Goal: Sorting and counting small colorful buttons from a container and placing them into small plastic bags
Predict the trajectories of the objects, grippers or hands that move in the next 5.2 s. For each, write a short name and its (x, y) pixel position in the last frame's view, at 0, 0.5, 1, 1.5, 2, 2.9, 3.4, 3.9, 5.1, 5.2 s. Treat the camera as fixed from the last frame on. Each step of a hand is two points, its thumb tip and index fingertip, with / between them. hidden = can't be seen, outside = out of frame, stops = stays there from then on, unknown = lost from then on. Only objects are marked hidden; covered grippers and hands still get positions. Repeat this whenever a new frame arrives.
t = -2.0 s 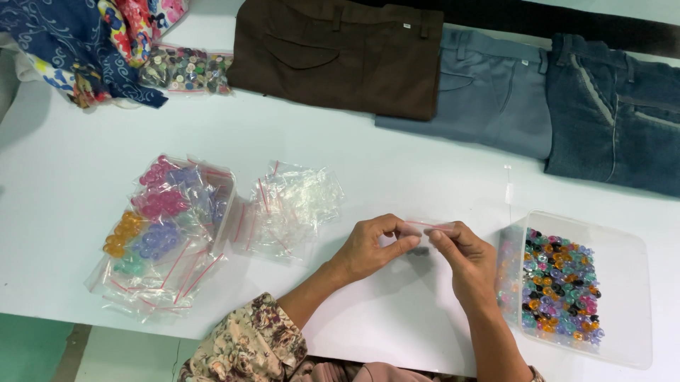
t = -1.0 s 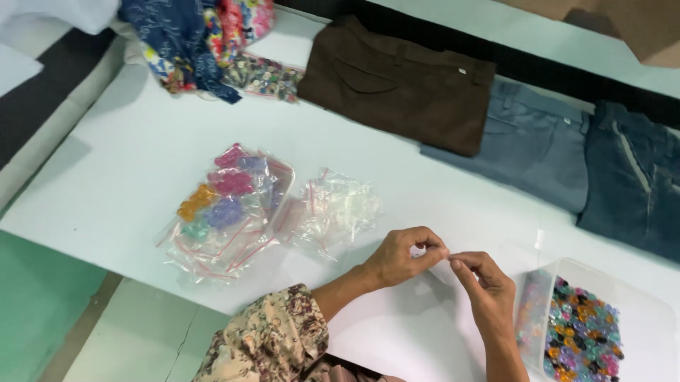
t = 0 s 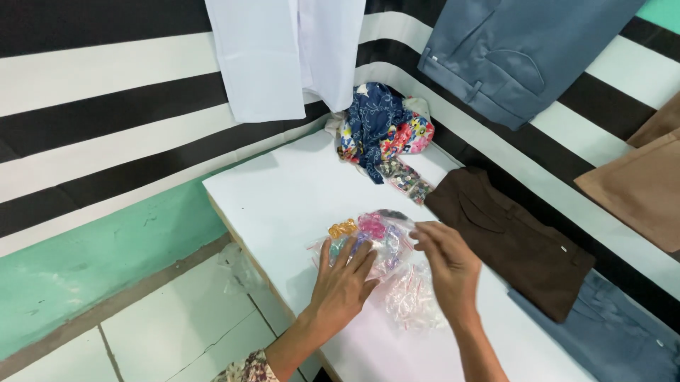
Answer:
small zip bag of black buttons: (395, 222) (373, 229) stops
left hand: (377, 278)/(374, 251) (383, 260)/(376, 225) (392, 285)/(380, 228) outside outside outside outside outside outside outside
right hand: (420, 238)/(413, 232) (392, 263)/(385, 254) (408, 285)/(403, 267) outside outside outside outside outside outside outside

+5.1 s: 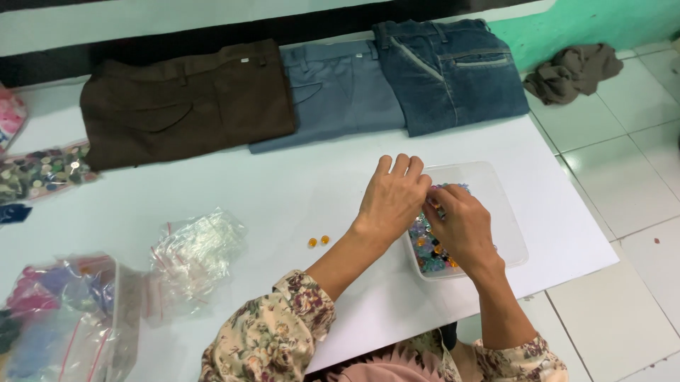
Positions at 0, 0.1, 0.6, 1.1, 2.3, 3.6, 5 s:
left hand: (412, 188)/(415, 185) (399, 200)/(394, 191) (308, 262)/(301, 266) (342, 250)/(340, 243) (427, 218)/(428, 226) (369, 253)/(371, 247) (329, 275)/(326, 277)
right hand: (423, 205)/(430, 204) (416, 207)/(417, 201) (333, 260)/(333, 256) (379, 258)/(377, 246) (443, 244)/(447, 242) (413, 254)/(412, 239) (390, 272)/(390, 259)

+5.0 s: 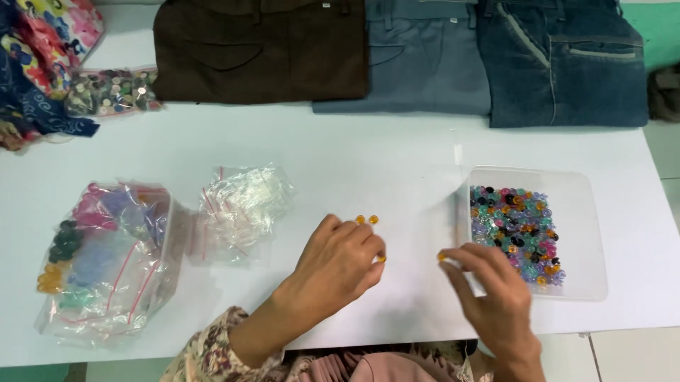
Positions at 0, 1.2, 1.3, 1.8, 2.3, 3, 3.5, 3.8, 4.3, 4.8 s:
orange button: (381, 259) (355, 283) stops
orange button: (441, 256) (367, 284) stops
orange button: hidden hidden hidden hidden (404, 196) (379, 200) (364, 203) stops
orange button: hidden hidden hidden hidden (451, 218) (404, 210) (377, 206) stops
left hand: (375, 256)/(373, 258) (480, 234)/(487, 245) (500, 229)/(500, 241) (500, 222)/(498, 235) (400, 204)/(399, 193) (383, 202)/(384, 191) (504, 206)/(505, 217) (503, 204)/(504, 212) (504, 210)/(507, 218) (443, 225)/(442, 216)
right hand: (443, 270)/(447, 256) (523, 248)/(525, 238) (528, 257)/(526, 244) (528, 272)/(519, 261) (452, 225)/(448, 213) (394, 216)/(388, 204) (536, 216)/(531, 200) (536, 229)/(525, 222) (520, 237)/(519, 232) (514, 234)/(503, 230)

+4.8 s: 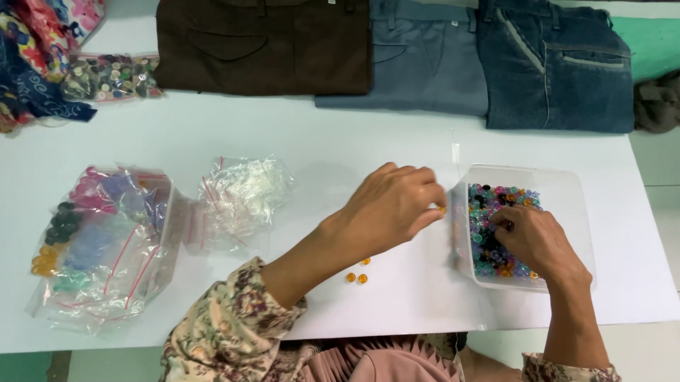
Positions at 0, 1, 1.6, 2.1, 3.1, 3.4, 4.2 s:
small clear zip bag with red strip: hidden hidden hidden (226, 260) (298, 224) (328, 190) (338, 203)
orange button: (442, 210) (352, 253) (359, 251) stops
left hand: (439, 215)/(438, 206) (345, 257)/(344, 253) (257, 242)/(257, 232) (236, 258)/(235, 252) (288, 232)/(303, 219) (331, 189)/(327, 191) (349, 226)/(346, 173)
right hand: (505, 229)/(494, 225) (367, 259)/(362, 256) (340, 229)/(335, 226) (269, 218)/(255, 202) (334, 224)/(329, 220) (360, 200)/(361, 180) (350, 213)/(343, 215)

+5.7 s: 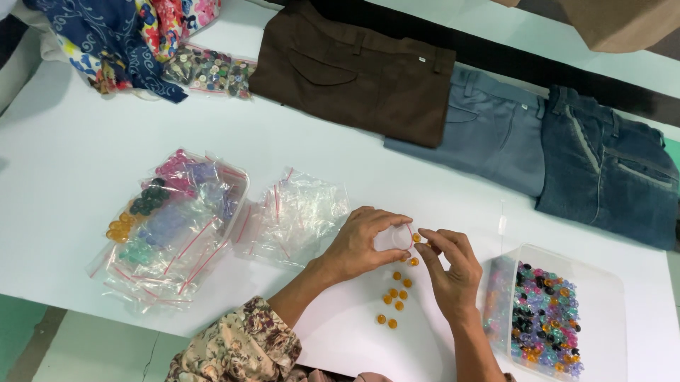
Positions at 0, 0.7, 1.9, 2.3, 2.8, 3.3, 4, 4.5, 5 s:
small clear zip bag with red strip: (395, 239) (394, 237) (396, 235) (396, 237) (395, 230) (393, 225) (400, 239) (402, 242) (389, 223)
orange button: (413, 261) (413, 261) (424, 240) hidden hidden hidden hidden hidden hidden
orange button: (407, 282) (407, 282) (407, 282) (407, 282) (407, 282) (414, 268) (425, 245) hidden hidden
orange button: (403, 295) (403, 295) (403, 295) (403, 295) (403, 295) (403, 295) (403, 295) (403, 295) (407, 281)
left hand: (407, 256)/(411, 222) (407, 255)/(410, 220) (409, 256)/(412, 218) (408, 256)/(412, 220) (409, 247)/(410, 213) (406, 241)/(405, 208) (412, 255)/(415, 223) (415, 259)/(418, 226) (405, 238)/(404, 204)
right hand: (420, 246)/(424, 232) (419, 249)/(421, 237) (422, 247)/(425, 236) (421, 249)/(423, 233) (421, 254)/(419, 248) (403, 277)/(396, 280) (425, 254)/(426, 239) (428, 254)/(432, 237) (405, 296)/(390, 290)

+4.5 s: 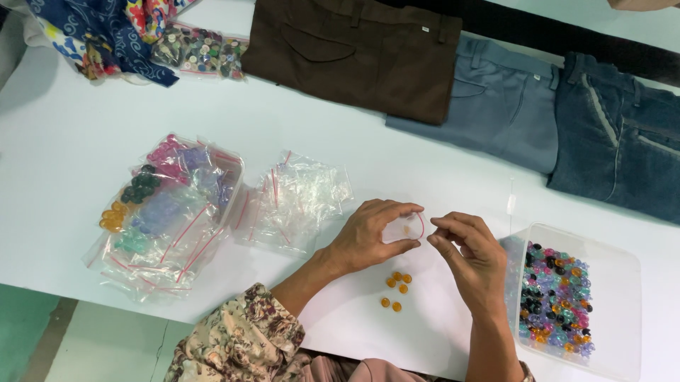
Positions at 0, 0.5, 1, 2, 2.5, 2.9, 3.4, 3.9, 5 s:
small clear zip bag with red strip: (405, 228) (390, 208) (398, 218) (403, 235) (388, 208) (391, 213) (402, 228) (405, 234) (392, 214)
orange button: (407, 278) (412, 265) (417, 251) (415, 238) hidden hidden hidden hidden hidden
orange button: (391, 282) (391, 282) (391, 282) (391, 282) (391, 282) (391, 285) (431, 238) hidden hidden
left hand: (418, 245)/(422, 210) (407, 224)/(406, 189) (412, 237)/(415, 199) (417, 254)/(424, 217) (404, 228)/(405, 188) (406, 234)/(409, 196) (414, 249)/(421, 213) (417, 254)/(424, 218) (409, 234)/(411, 195)
right hand: (432, 239)/(436, 222) (409, 282)/(393, 276) (417, 259)/(413, 247) (427, 244)/(425, 230) (399, 294)/(386, 271) (397, 283)/(391, 292) (431, 248)/(431, 236) (435, 241)/(433, 228) (390, 297)/(385, 298)

